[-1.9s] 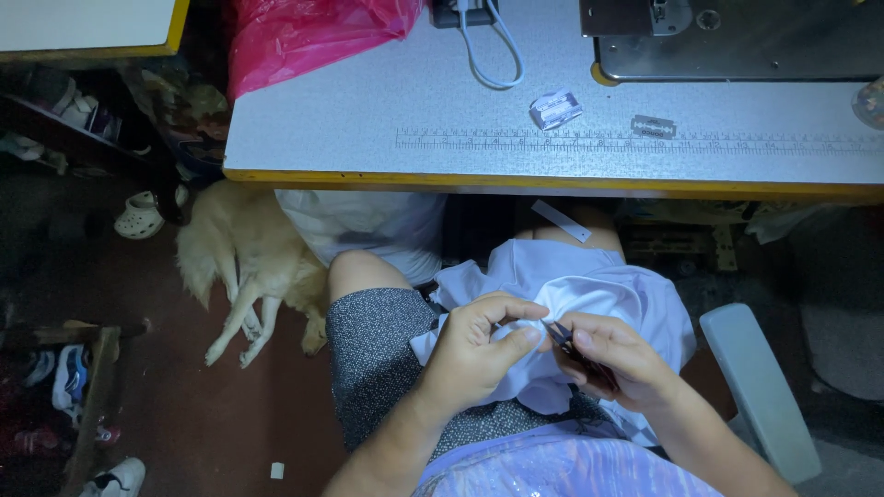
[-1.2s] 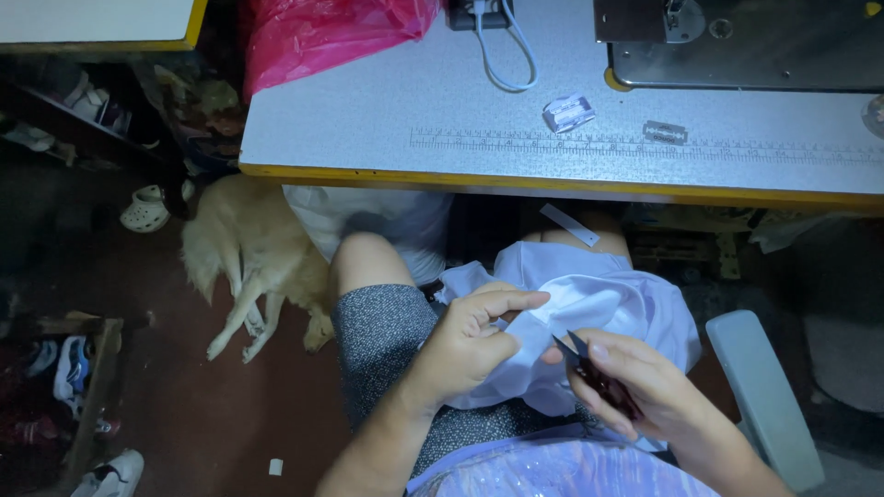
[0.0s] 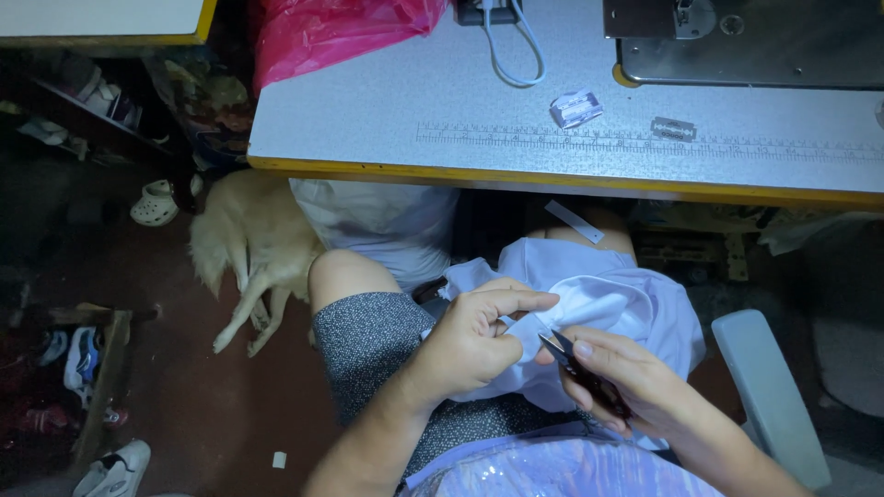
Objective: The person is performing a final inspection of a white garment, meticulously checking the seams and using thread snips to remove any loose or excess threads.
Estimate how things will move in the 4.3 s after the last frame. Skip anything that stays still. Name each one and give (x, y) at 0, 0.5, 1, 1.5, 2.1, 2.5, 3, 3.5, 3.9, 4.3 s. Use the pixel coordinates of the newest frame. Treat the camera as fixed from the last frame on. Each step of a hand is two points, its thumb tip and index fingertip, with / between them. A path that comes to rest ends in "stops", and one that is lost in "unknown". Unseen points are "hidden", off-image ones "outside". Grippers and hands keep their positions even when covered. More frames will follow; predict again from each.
white garment: (580, 318) (577, 319) (578, 315) (579, 316) (580, 317) (578, 318) (578, 319) (575, 312) (567, 315) (554, 320)
dark red thread snips: (586, 373) (580, 363) (575, 367) (589, 374) (582, 378) (580, 377) (576, 373) (574, 347) (559, 308) (576, 303)
left hand: (513, 338)/(558, 303) (521, 338)/(557, 307) (537, 339)/(552, 319) (525, 340)/(539, 308) (528, 340)/(536, 312) (527, 338)/(535, 312) (529, 343)/(537, 319) (536, 323)/(542, 345) (532, 287)/(540, 276) (514, 291)/(516, 257)
right hand: (575, 343)/(535, 356) (577, 338)/(538, 356) (551, 339)/(549, 368) (576, 340)/(543, 370) (569, 341)/(538, 374) (567, 341)/(536, 374) (568, 345)/(539, 373) (569, 326)/(545, 349) (556, 287)/(540, 307) (579, 277)/(550, 296)

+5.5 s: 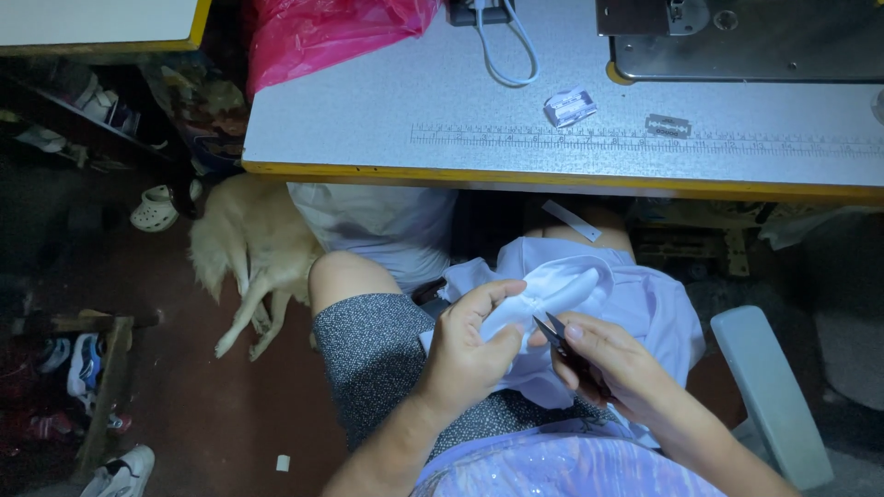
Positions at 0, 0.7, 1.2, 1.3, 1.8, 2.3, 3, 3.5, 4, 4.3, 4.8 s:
dark red thread snips: (572, 355) (573, 356) (571, 357) (567, 356) (567, 358) (572, 367) (572, 367) (570, 365) (566, 362) (560, 362) (576, 374)
left hand: (517, 325)/(520, 286) (520, 316)/(531, 299) (524, 320)/(529, 301) (522, 318)/(528, 302) (516, 321)/(522, 302) (517, 329)/(520, 303) (516, 329)/(521, 305) (513, 330)/(524, 308) (519, 330)/(527, 318) (514, 330)/(524, 319) (509, 324)/(522, 307)
right hand: (567, 327)/(529, 343) (571, 332)/(533, 348) (563, 332)/(534, 354) (553, 331)/(541, 357) (550, 332)/(544, 361) (559, 335)/(533, 370) (560, 334)/(535, 366) (559, 333)/(533, 365) (559, 338)/(535, 366) (539, 336)/(537, 364) (562, 343)/(535, 374)

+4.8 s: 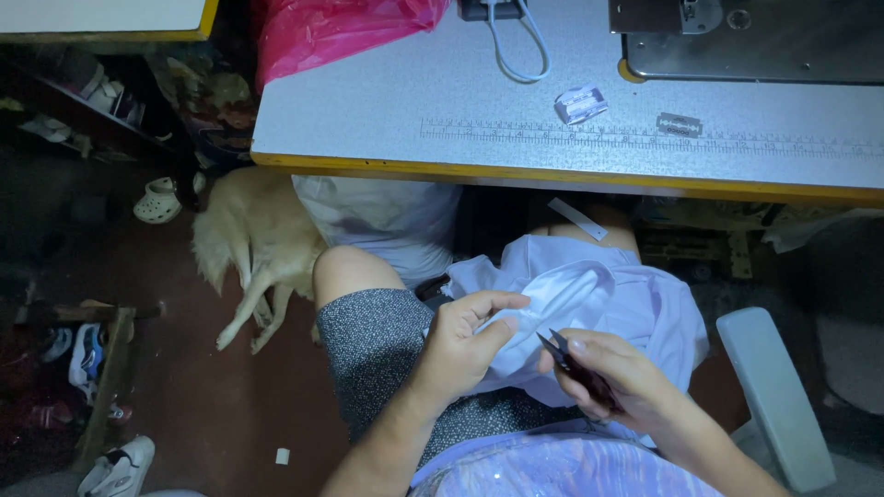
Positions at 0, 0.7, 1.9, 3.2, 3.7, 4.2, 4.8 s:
left hand: (514, 319)/(528, 302) (510, 318)/(530, 304) (528, 332)/(535, 318) (519, 324)/(527, 314) (518, 321)/(526, 313) (514, 333)/(523, 304) (517, 337)/(528, 310)
right hand: (567, 339)/(539, 370) (565, 337)/(532, 365) (557, 333)/(542, 362) (561, 335)/(536, 369) (544, 332)/(543, 363) (566, 338)/(542, 371) (555, 332)/(533, 370)

